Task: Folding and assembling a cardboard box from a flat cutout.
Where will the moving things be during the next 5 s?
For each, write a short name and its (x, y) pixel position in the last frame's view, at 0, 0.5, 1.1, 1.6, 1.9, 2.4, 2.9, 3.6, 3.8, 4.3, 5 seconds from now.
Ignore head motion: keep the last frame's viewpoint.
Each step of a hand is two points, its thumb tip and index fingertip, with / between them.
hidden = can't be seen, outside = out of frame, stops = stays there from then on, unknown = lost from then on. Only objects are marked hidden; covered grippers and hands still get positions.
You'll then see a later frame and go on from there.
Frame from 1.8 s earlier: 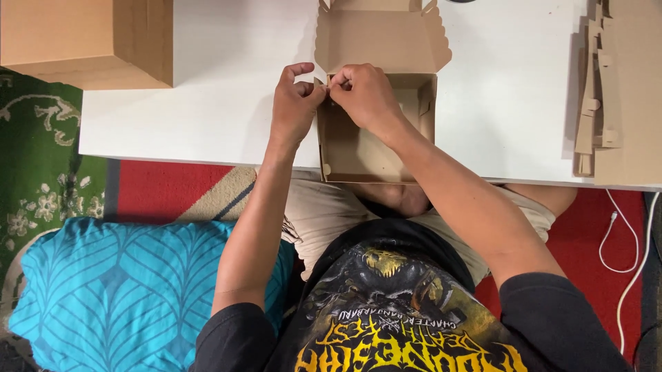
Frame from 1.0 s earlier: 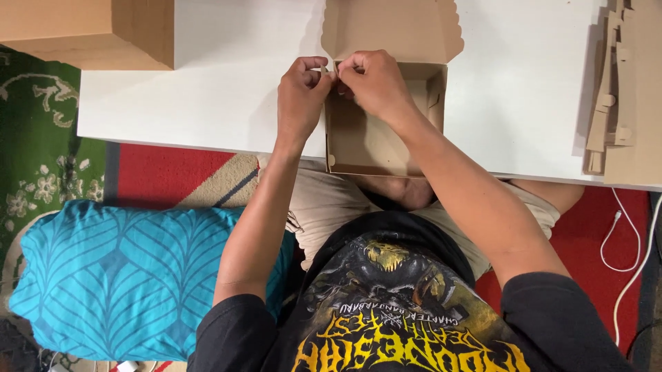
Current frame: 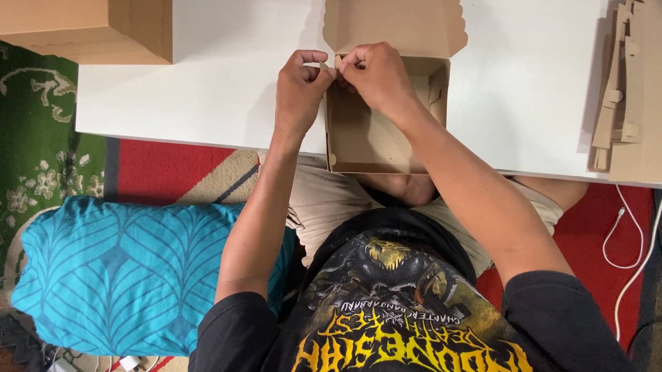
brown cardboard box with scalloped lid: (397, 68) (396, 69) (397, 66) (397, 68) (396, 67) (396, 65) (390, 67) (389, 63) (390, 60) (381, 61) (387, 68)
left hand: (331, 73)/(326, 60) (328, 73)/(325, 60) (323, 65)/(328, 60) (330, 71)/(321, 61) (332, 74)/(332, 46) (332, 87)/(329, 48) (327, 73)/(328, 65) (332, 75)/(328, 68) (325, 83)/(328, 57) (316, 43)/(313, 42) (338, 59)/(328, 30)
right hand: (346, 70)/(342, 77) (343, 73)/(339, 77) (345, 75)/(338, 69) (345, 83)/(342, 74) (345, 72)/(341, 82) (342, 72)/(334, 73) (340, 75)/(332, 77) (342, 87)/(335, 85) (368, 90)/(359, 80) (472, 37)/(465, 24) (445, 45)/(448, 23)

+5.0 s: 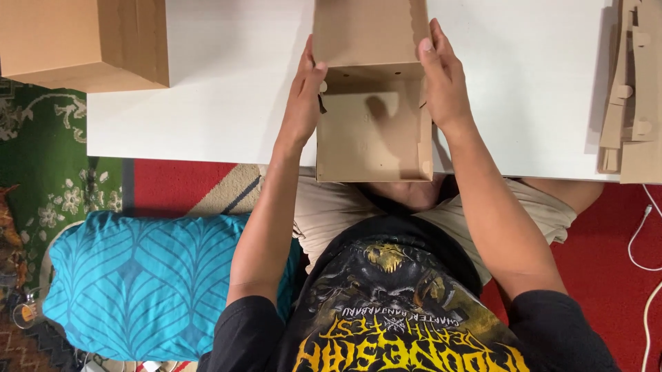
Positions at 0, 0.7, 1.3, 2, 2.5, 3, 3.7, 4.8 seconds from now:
brown cardboard box with scalloped lid: (372, 72) (378, 67) (383, 63) (377, 63) (378, 62) (373, 61) (375, 62) (379, 56)
left hand: (322, 67)/(313, 39) (318, 93)/(314, 93) (323, 86)/(320, 81) (325, 79)/(317, 78) (320, 75)/(314, 84) (309, 81)/(308, 90) (313, 76)/(311, 87) (281, 12)/(294, 4)
right hand: (425, 46)/(432, 23) (374, 82)/(368, 76) (334, 76)/(330, 79) (330, 79)/(327, 84) (365, 89)/(356, 81) (426, 64)/(424, 64) (437, 65)/(439, 82) (482, 5)/(468, 3)

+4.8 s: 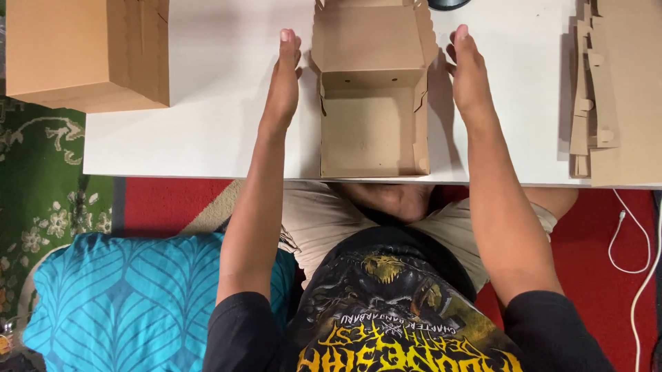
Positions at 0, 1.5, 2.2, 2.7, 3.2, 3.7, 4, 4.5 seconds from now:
brown cardboard box with scalloped lid: (373, 79) (375, 85) (377, 85) (379, 89) (376, 94) (378, 100) (383, 102) (384, 99)
left hand: (284, 38)/(293, 31) (318, 33)/(318, 21) (330, 5)/(329, 19) (330, 2)/(330, 16) (329, 1)/(330, 13) (329, 3)/(328, 11) (321, 15)/(331, 9) (320, 14)/(329, 8)
right hand: (465, 34)/(452, 32) (415, 47)/(428, 24) (419, 20)/(418, 25) unknown

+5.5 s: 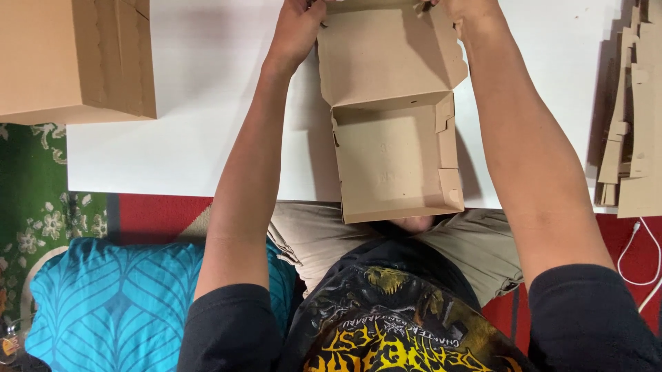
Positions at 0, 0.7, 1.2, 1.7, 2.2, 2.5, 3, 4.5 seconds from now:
brown cardboard box with scalloped lid: (392, 102) (391, 104) (393, 107) (393, 108) (393, 109) (391, 110) (385, 114) (383, 117)
left hand: (318, 10)/(328, 4) (316, 11)/(325, 10) (321, 7)/(325, 21) (323, 7)/(323, 24) (323, 7)/(324, 25) (323, 6)/(327, 19) (333, 15)/(332, 8) (324, 24)/(322, 28)

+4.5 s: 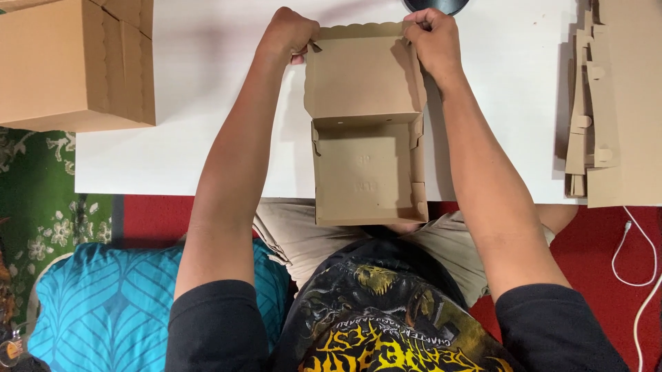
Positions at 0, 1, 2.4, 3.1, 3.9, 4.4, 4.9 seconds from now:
left hand: (308, 38)/(306, 41) (313, 27)/(323, 27) (312, 41)/(304, 32) (306, 42)/(303, 17) (308, 46)/(310, 35) (308, 38)/(300, 39) (303, 45)/(305, 42)
right hand: (409, 29)/(405, 25) (414, 33)/(406, 24) (415, 34)/(405, 24) (415, 35)/(406, 24) (410, 33)/(408, 24) (410, 40)/(404, 26) (417, 38)/(423, 45)

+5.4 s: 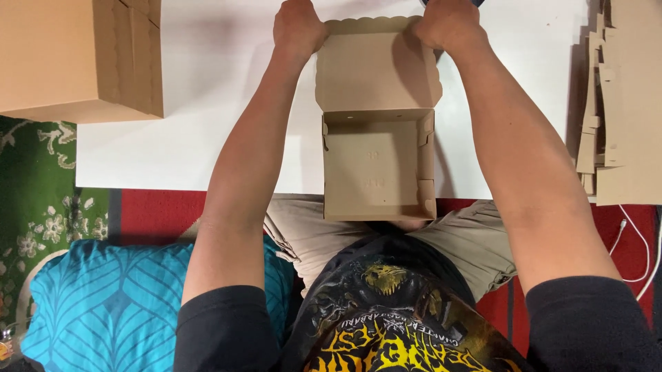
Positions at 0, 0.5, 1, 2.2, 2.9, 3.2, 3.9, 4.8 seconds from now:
brown cardboard box with scalloped lid: (378, 115) (378, 110) (374, 115) (384, 136) (385, 140) stops
left hand: (319, 28)/(310, 19) (314, 25)/(316, 25) (303, 2)/outside (318, 26)/(330, 25) (329, 35)/(334, 37) (328, 50)/(331, 48) (335, 45)/(343, 38) (334, 43)/(339, 37)
right hand: (432, 27)/(436, 19) (430, 24)/(435, 21) outside (432, 27)/(431, 21) (437, 41)/(430, 34) (437, 41)/(432, 34) (440, 30)/(429, 37) (435, 39)/(427, 33)

